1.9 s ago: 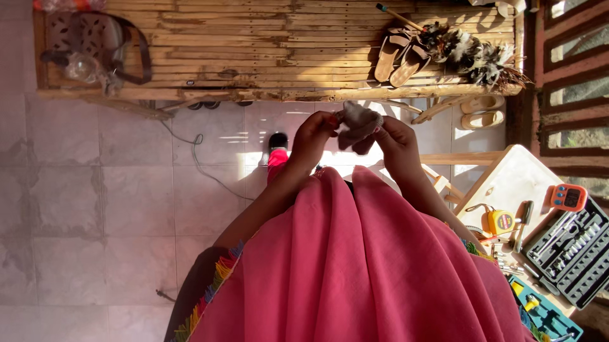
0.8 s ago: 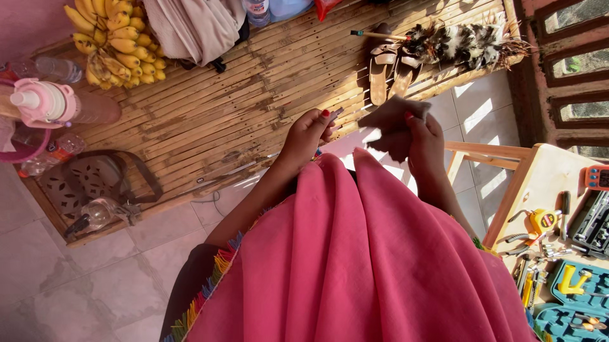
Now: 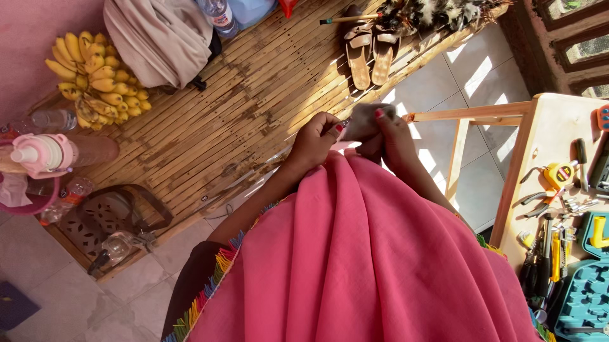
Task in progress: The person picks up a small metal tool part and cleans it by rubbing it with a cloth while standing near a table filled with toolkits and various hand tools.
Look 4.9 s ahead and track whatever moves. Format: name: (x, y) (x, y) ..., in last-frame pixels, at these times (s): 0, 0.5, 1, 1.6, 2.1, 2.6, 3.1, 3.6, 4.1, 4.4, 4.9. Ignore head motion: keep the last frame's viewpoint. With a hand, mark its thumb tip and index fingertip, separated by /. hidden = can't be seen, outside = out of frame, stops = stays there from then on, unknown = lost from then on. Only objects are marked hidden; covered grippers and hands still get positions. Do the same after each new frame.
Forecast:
gray cloth: (366, 123) (374, 89) (369, 104) (350, 111) (333, 109) (337, 110) (392, 123) (474, 128) (461, 141) (451, 143) (386, 128)
left hand: (341, 126)/(339, 125) (372, 109)/(374, 104) (362, 120)/(368, 111) (334, 117)/(337, 116) (318, 113)/(325, 108) (326, 121)/(327, 116) (381, 138)/(384, 125) (449, 129)/(450, 121) (441, 129)/(441, 135) (430, 138)/(431, 138) (372, 114)/(370, 118)
right hand: (381, 111)/(367, 117) (377, 119)/(372, 107) (373, 129)/(369, 115) (359, 131)/(351, 123) (340, 126)/(333, 122) (346, 125)/(340, 118) (395, 142)/(390, 128) (477, 152)/(470, 130) (452, 166)/(451, 154) (445, 157)/(438, 149) (375, 144)/(377, 133)

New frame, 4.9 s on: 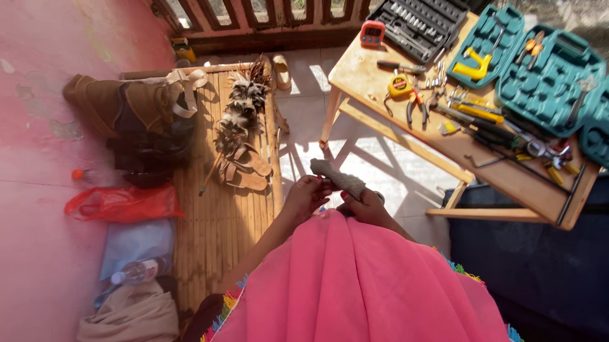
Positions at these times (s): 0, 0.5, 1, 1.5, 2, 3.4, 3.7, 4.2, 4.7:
gray cloth: (340, 179) (315, 191) (342, 180) (370, 145) (400, 121) (362, 33) (366, 34) (364, 37) (365, 31)
small metal tool part: hidden hidden (327, 184) hidden hidden outside hidden hidden hidden
left hand: (321, 179)/(322, 182) (301, 193)/(303, 198) (328, 181)/(328, 188) (360, 155)/(362, 160) (394, 120)/(389, 129) outside outside stops
right hand: (346, 195)/(338, 187) (318, 208)/(312, 204) (335, 186)/(330, 189) (375, 164)/(371, 149) (396, 115)/(390, 133) (364, 34)/(361, 38) (366, 36)/(364, 39) (362, 38)/(359, 45) (365, 32)/(362, 37)

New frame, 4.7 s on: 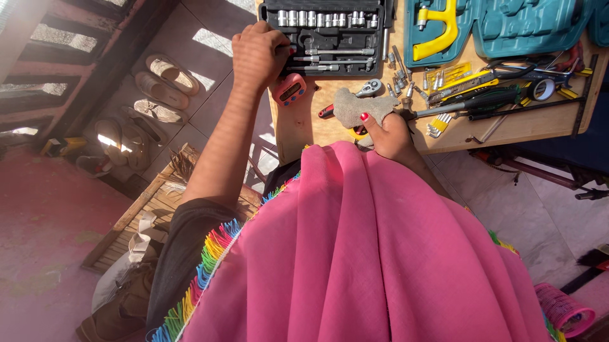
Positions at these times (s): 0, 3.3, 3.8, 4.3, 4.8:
gray cloth: (358, 107) hidden hidden (375, 122) (374, 121)
left hand: (284, 45)/(284, 39) (276, 46)/(267, 49) (278, 55)/(265, 56) (275, 56)/(276, 52) (281, 55)/(282, 52)

